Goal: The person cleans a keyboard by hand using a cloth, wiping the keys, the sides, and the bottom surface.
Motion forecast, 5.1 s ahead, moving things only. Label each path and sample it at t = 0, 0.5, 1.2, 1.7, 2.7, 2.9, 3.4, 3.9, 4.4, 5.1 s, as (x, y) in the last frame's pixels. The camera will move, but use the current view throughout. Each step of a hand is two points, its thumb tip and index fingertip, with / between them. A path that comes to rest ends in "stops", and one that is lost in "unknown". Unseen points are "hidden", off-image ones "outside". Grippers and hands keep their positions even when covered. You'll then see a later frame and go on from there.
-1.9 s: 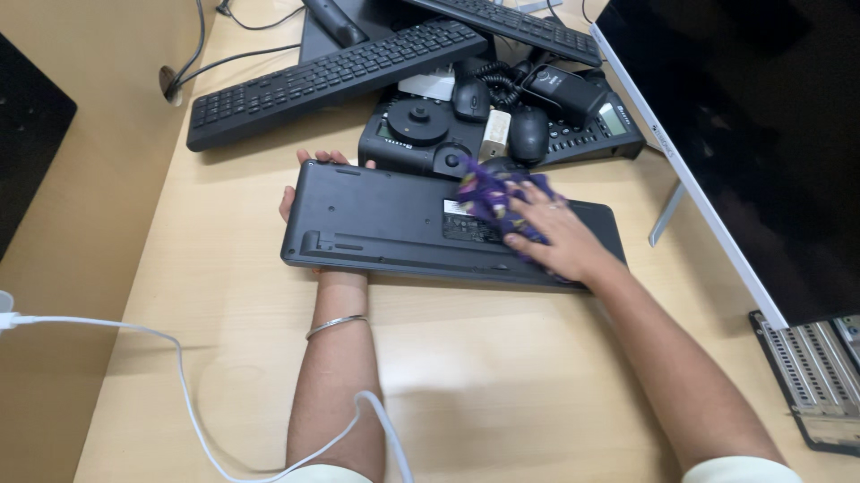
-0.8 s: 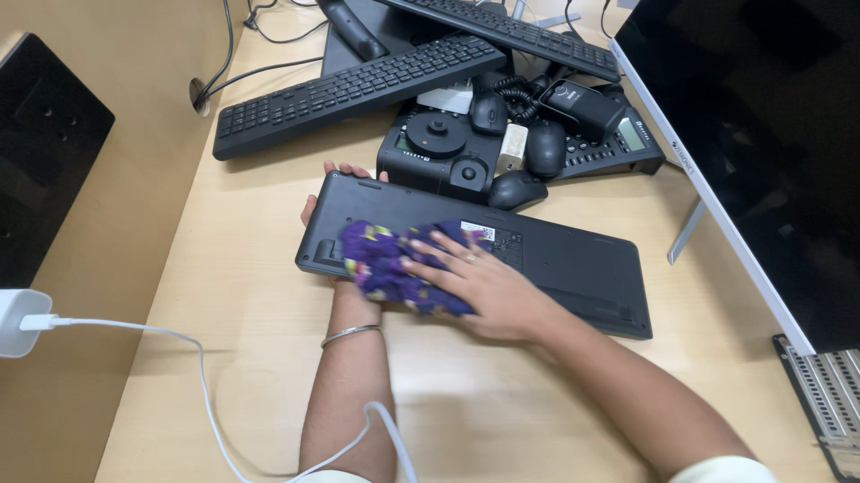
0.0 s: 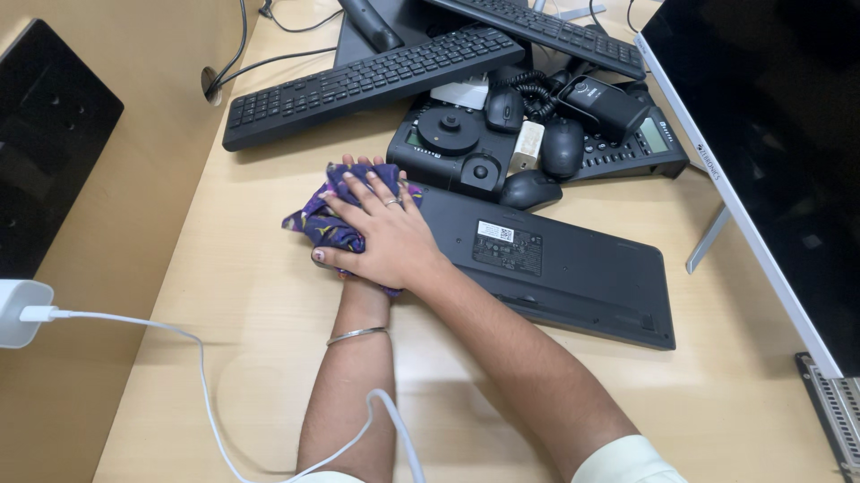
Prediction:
black keyboard: (500, 260) (495, 251) (482, 253) (487, 247) (501, 184) (494, 191) stops
purple patterned cloth: (347, 217) (440, 220) (615, 255) (566, 277) (602, 165) (589, 154) (593, 136) (556, 172) (512, 147) (371, 150)
left hand: (317, 199)/(346, 157) (328, 194)/(354, 158) (320, 194)/(343, 164) (309, 197)/(330, 169) (303, 197)/(343, 160) (306, 202)/(341, 161) (308, 205)/(344, 160) (307, 204)/(346, 162) (311, 203)/(345, 167) (302, 206)/(340, 160)
right hand: (318, 262)/(330, 198) (441, 259)/(454, 205) (589, 322)/(610, 247) (576, 315)/(569, 266) (604, 186)/(609, 150) (569, 157)/(581, 145) (619, 147)/(632, 134) (558, 146)/(576, 134) (484, 155)/(476, 126) (332, 191)/(325, 155)

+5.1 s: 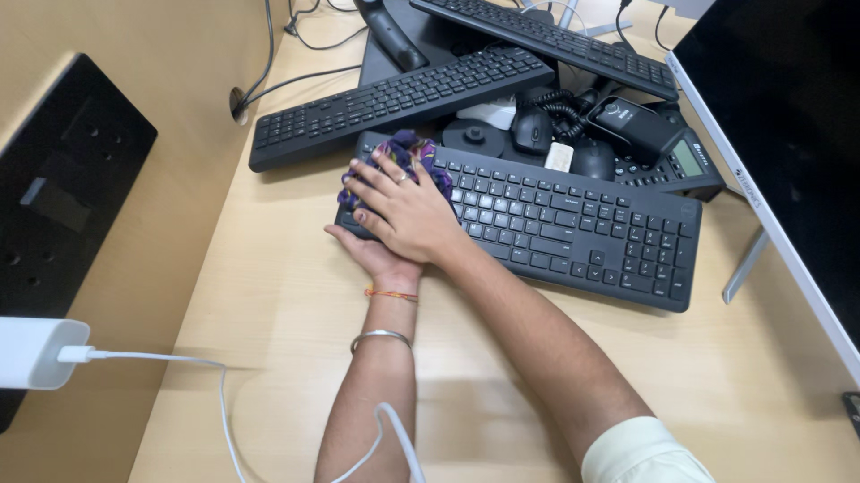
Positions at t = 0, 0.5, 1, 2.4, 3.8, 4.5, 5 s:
black keyboard: (519, 220) (516, 209) (507, 195) stops
purple patterned cloth: (398, 174) (519, 254) (680, 255) (629, 251) (664, 261) (680, 240) (678, 247)
left hand: (325, 229)/(363, 182) (342, 208)/(381, 173) (333, 212)/(369, 173) stops
right hand: (358, 216)/(351, 179) (511, 293)/(477, 269) (656, 282)/(653, 246) (611, 272)/(591, 230) (619, 281)/(630, 235) (650, 256)/(654, 196) (641, 263)/(650, 213)

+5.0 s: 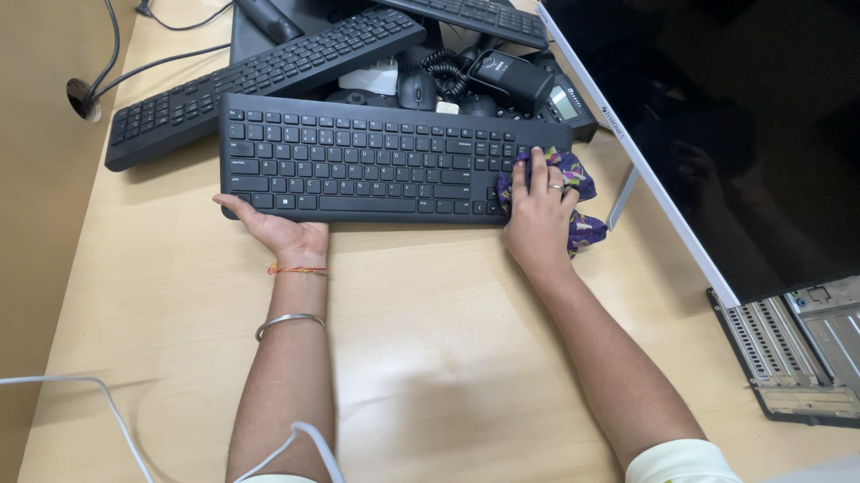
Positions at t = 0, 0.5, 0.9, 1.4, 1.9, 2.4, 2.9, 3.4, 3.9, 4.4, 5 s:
purple patterned cloth: (551, 193) (542, 215) (522, 207) (531, 224) (598, 210) (567, 140) (335, 124) (365, 178) (559, 182) (585, 186) (528, 168)
right hand: (523, 212)/(524, 165) (508, 237)/(499, 199) (492, 236)/(470, 193) (510, 256)/(476, 244) (592, 217)/(594, 184) (537, 160)/(535, 108) (316, 163)/(272, 118) (346, 219)/(306, 183) (511, 212)/(529, 159) (569, 175)/(574, 179) (492, 201)/(488, 153)

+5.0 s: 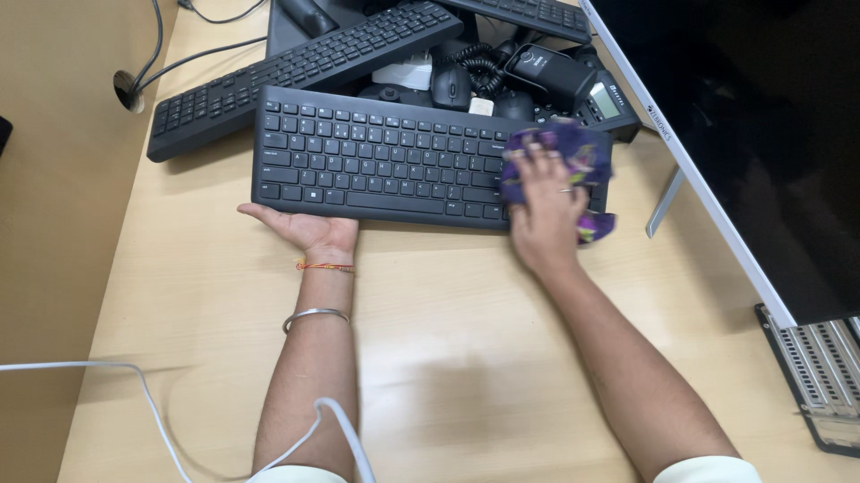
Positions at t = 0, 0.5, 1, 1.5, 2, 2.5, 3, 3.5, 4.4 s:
black keyboard: (433, 161) (436, 163) (449, 181) (449, 180) (447, 177) (448, 185) (471, 187) (456, 215) (177, 349)
purple patterned cloth: (562, 169) (342, 169) (342, 94) (404, 133) (612, 185) (557, 206) (565, 197) (513, 191) (204, 250)
left hand: (236, 206)/(280, 142) (239, 204)/(280, 141) (260, 184)/(301, 136) (259, 188)/(304, 139) (261, 185)/(306, 137) (259, 196)/(300, 148) (269, 210)/(331, 163) (451, 211)/(450, 202) (462, 226)/(447, 206)
right hand: (523, 203)/(519, 153) (333, 220)/(291, 173) (304, 136)/(292, 93) (363, 177)/(359, 121) (579, 216)/(592, 172) (498, 264)/(514, 202) (542, 238)/(530, 194) (489, 239)/(469, 216) (243, 285)/(187, 308)

